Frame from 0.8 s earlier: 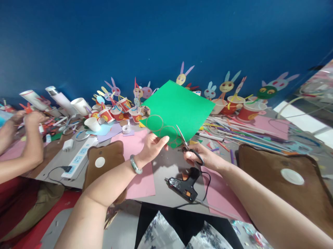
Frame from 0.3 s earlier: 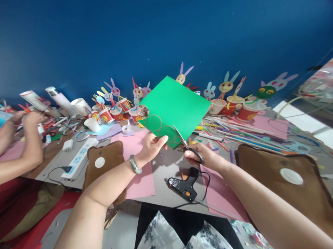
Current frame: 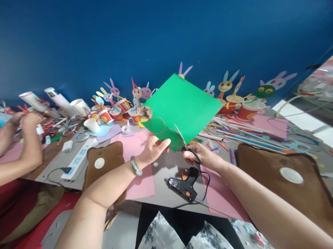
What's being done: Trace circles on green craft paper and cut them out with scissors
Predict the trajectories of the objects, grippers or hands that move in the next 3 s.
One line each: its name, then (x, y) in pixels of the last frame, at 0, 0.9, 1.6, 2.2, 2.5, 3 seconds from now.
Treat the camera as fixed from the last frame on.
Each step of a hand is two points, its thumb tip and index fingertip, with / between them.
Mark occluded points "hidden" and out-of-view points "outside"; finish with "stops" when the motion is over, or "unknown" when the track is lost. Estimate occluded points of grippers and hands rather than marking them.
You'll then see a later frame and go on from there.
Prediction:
green craft paper sheet: (181, 111) (177, 116) (178, 106) (182, 107) (182, 106) (178, 107)
left hand: (171, 138)/(167, 148) (165, 131)/(164, 134) (167, 134)/(165, 134) (168, 135)/(157, 143) (167, 135)/(156, 144) (166, 134)/(159, 141)
right hand: (182, 154)/(192, 163) (180, 153)/(193, 162) (183, 157)/(184, 158) (182, 155)/(187, 160) (182, 155)/(189, 162) (180, 154)/(193, 160)

